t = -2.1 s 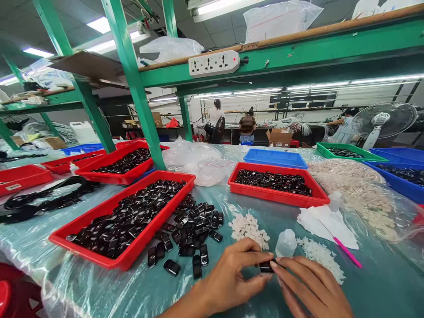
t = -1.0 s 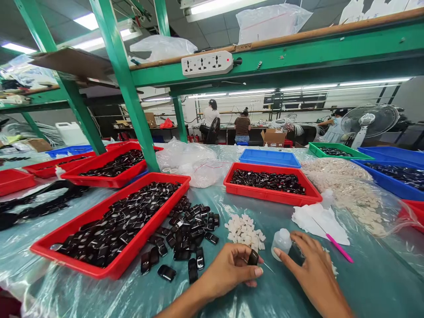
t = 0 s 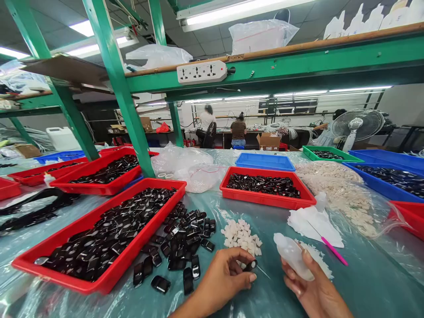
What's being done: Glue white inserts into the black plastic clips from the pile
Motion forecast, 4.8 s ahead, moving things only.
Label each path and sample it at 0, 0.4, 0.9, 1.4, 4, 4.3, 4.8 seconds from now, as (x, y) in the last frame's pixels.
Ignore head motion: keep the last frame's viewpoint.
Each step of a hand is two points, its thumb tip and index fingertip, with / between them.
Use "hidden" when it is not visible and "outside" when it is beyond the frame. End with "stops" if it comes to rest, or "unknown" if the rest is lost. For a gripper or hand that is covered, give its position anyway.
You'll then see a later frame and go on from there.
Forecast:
translucent glue bottle: (293, 255) (290, 261) (290, 268) (291, 271) hidden (294, 264) (294, 251)
left hand: (256, 278)/(254, 262) (256, 278)/(253, 261) (258, 281)/(257, 266) (259, 284)/(257, 268) (258, 284)/(258, 268) (259, 286)/(257, 269) (259, 275)/(256, 263)
right hand: (301, 245)/(288, 242) (295, 248)/(285, 249) (285, 254)/(280, 255) (282, 263)/(284, 258) unknown

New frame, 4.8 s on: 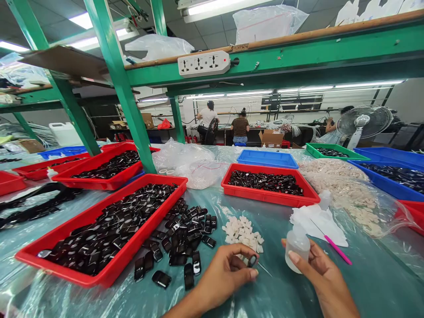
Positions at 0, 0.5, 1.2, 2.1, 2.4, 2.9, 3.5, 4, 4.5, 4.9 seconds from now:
black plastic clip: (252, 261) (234, 234) (238, 244) (241, 248) (243, 252) (257, 265) (254, 262) (253, 259) (255, 265) (255, 268)
translucent glue bottle: (297, 249) (282, 247) stops
off-white plastic insert: hidden hidden hidden hidden (260, 266) (261, 257) (258, 256) (258, 254) (261, 260) (265, 266)
left hand: (261, 273)/(258, 260) (242, 234)/(245, 238) (225, 221)/(248, 239) (232, 226)/(254, 244) (239, 233)/(257, 249) (265, 268)/(269, 285) (259, 261)/(267, 277) (262, 260)/(263, 280) (264, 267)/(266, 285) (265, 272)/(271, 277)
right hand: (290, 247)/(289, 236) (280, 251)/(285, 232) (255, 270)/(244, 272) (263, 275)/(253, 279) (262, 269)/(256, 269) (266, 262)/(261, 253) (261, 270)/(253, 252) (282, 254)/(279, 244) (303, 256)/(299, 263) (303, 237)/(298, 237)

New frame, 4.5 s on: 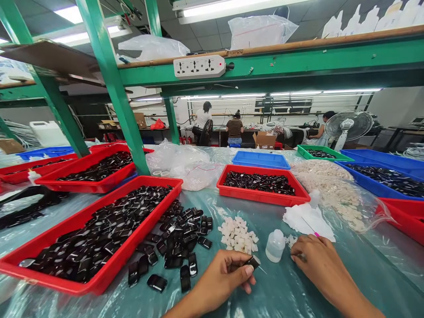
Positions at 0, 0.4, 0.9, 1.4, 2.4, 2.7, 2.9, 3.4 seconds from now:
black plastic clip: (251, 264) (251, 267) (251, 274) (250, 274) (205, 237) (130, 208) hidden hidden
left hand: (259, 265)/(262, 282) (260, 270)/(266, 275) (262, 280)/(268, 282) (260, 278)/(269, 285) (210, 245)/(213, 236) (142, 209)/(140, 201) (156, 221)/(155, 209) (202, 241)/(210, 238)
right hand: (296, 254)/(292, 261) (295, 235)/(291, 235) (269, 271)/(270, 282) (265, 271)/(262, 275) (277, 256)/(271, 268) (291, 242)/(286, 258) (311, 225)/(304, 233) (319, 235)/(321, 240)

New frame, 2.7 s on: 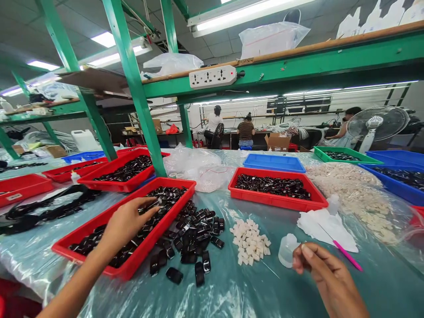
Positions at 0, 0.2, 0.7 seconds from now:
pink-handled pick tool: (346, 254) (342, 248) (338, 240)
left hand: (162, 206)/(159, 200) (173, 218)/(172, 207) (215, 239)/(222, 237)
right hand: (303, 245)/(298, 260) (326, 229)/(318, 237) (337, 241)/(340, 247)

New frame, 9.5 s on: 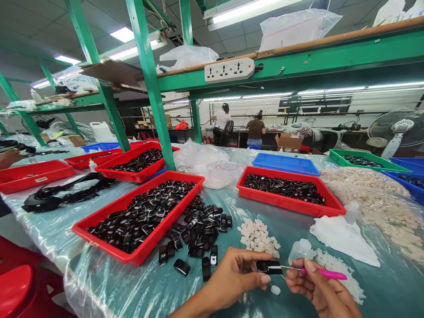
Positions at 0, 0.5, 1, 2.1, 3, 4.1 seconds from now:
pink-handled pick tool: hidden (327, 274) (374, 283) hidden (361, 279) (361, 279)
black plastic clip: (268, 267) (269, 268) (259, 257) (257, 291) (257, 311) (262, 302)
left hand: (276, 283)/(277, 260) (277, 282)/(277, 260) (269, 268)/(264, 250) (268, 302)/(254, 289) outside/(261, 307) (263, 313)/(262, 294)

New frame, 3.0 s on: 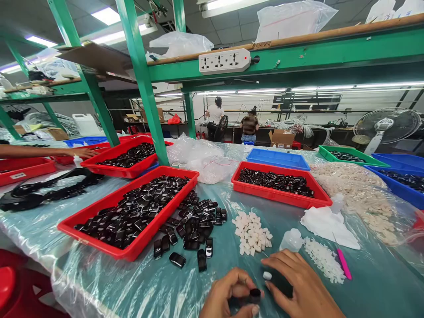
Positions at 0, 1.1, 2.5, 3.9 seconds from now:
translucent glue bottle: (291, 243) (291, 243) (291, 244) (291, 275)
black plastic clip: (250, 297) (255, 288) (250, 284) (248, 283)
translucent white insert cap: (267, 276) (262, 278) (254, 277) (256, 280)
left hand: (262, 309)/(254, 293) (256, 299)/(254, 281) (256, 294)/(251, 276) (254, 295)/(254, 277)
right hand: (274, 278)/(260, 267) (265, 278)/(253, 271) (288, 246)/(289, 237) (286, 260)/(280, 263)

